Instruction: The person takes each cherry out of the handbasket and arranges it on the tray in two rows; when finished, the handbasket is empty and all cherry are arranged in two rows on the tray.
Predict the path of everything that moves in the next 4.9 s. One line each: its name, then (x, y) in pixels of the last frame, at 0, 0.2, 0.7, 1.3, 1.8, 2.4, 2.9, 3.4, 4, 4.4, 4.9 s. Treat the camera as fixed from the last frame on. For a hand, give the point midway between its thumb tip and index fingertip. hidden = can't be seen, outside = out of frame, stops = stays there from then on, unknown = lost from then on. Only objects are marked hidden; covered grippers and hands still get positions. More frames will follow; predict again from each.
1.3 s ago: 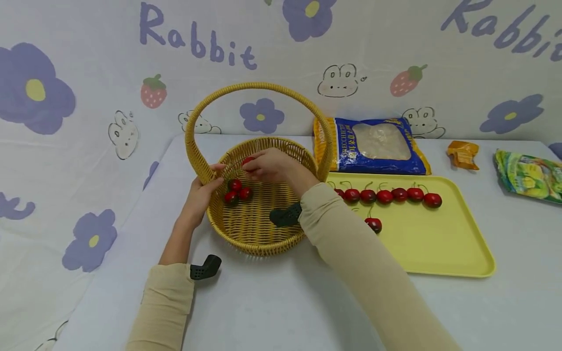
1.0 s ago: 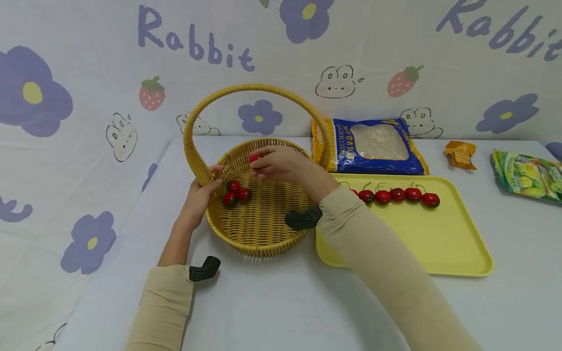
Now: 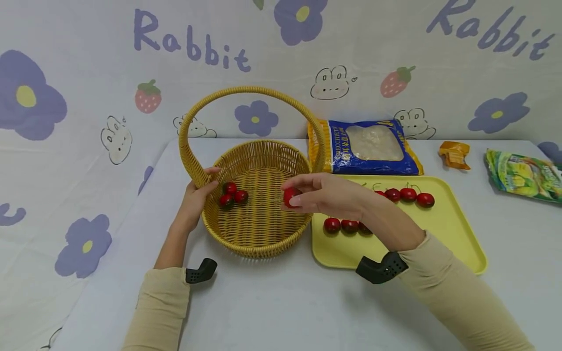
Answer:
red cherry: (292, 197) (306, 208) (331, 226) (374, 226) (388, 227) stops
right hand: (291, 194) (303, 206) (328, 220) (368, 219) (378, 220) (376, 219) (377, 218) (377, 218) (394, 195) (368, 193) (316, 189)

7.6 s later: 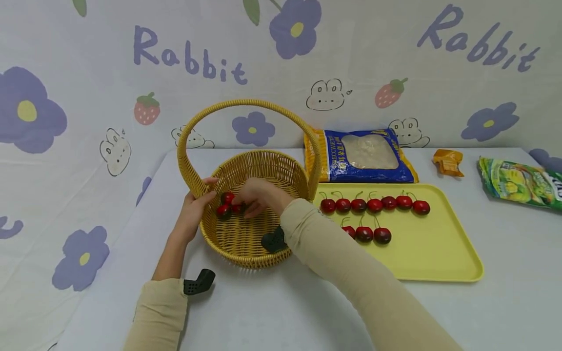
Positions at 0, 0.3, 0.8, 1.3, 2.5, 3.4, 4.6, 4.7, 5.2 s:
red cherry: (237, 206) (239, 207) (247, 193) (258, 182) (316, 223) (381, 231) (400, 234) stops
right hand: (244, 200) (244, 204) (253, 194) (259, 187) (312, 219) (375, 221) (389, 223) (390, 222) (401, 210)

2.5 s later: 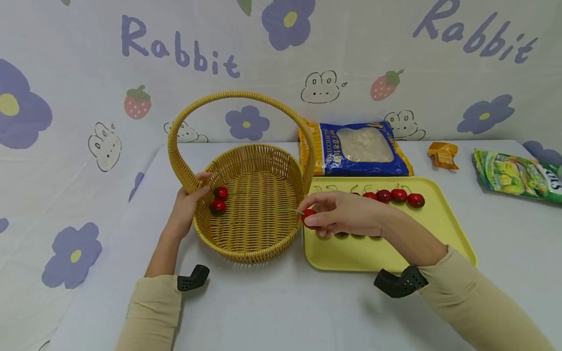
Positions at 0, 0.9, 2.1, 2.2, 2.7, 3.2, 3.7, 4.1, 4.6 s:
red cherry: (310, 217) (376, 225) (394, 228) stops
right hand: (306, 213) (370, 215) (384, 217) (385, 216) (396, 204) (370, 199) (326, 198) (290, 190) (259, 182)

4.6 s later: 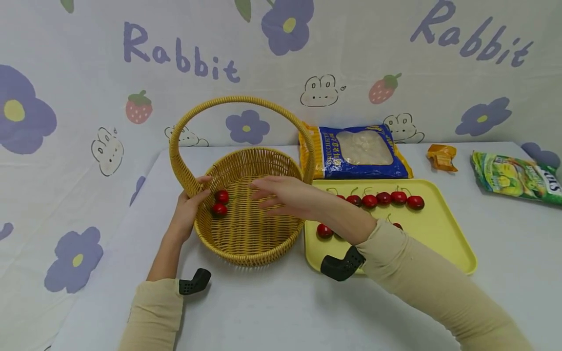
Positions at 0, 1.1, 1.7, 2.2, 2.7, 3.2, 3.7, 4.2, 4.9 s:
red cherry: (220, 211) (220, 211) (220, 211) (211, 216) (224, 201) (242, 194) (260, 198) (303, 206) (378, 208)
right hand: (259, 185) (234, 189) (226, 197) (215, 213) (229, 199) (245, 191) (263, 197) (303, 202) (375, 204)

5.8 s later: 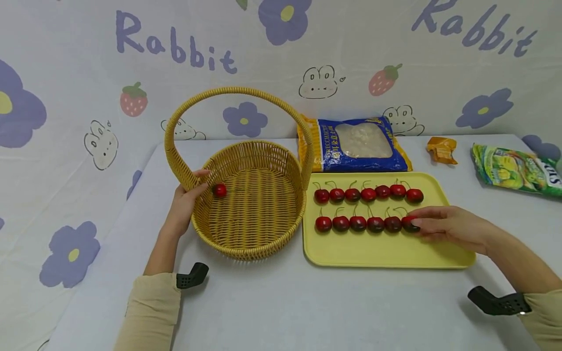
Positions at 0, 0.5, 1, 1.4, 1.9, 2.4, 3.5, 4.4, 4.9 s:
right hand: (405, 214) (403, 212) (405, 210) (414, 191) (369, 176) (309, 175) (252, 162) (232, 172) (224, 182)

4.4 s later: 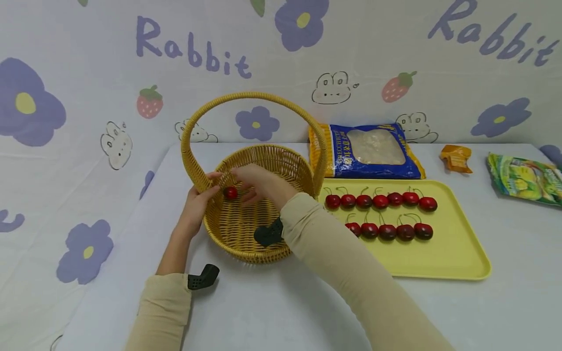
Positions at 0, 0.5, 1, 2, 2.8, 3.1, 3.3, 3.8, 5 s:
red cherry: (230, 193) (229, 199) (225, 204) (247, 188) (305, 208) (335, 214) (370, 210) (424, 211) (440, 234)
right hand: (244, 175) (235, 185) (231, 196) (251, 184) (305, 204) (333, 209) (365, 206) (416, 205) (431, 223)

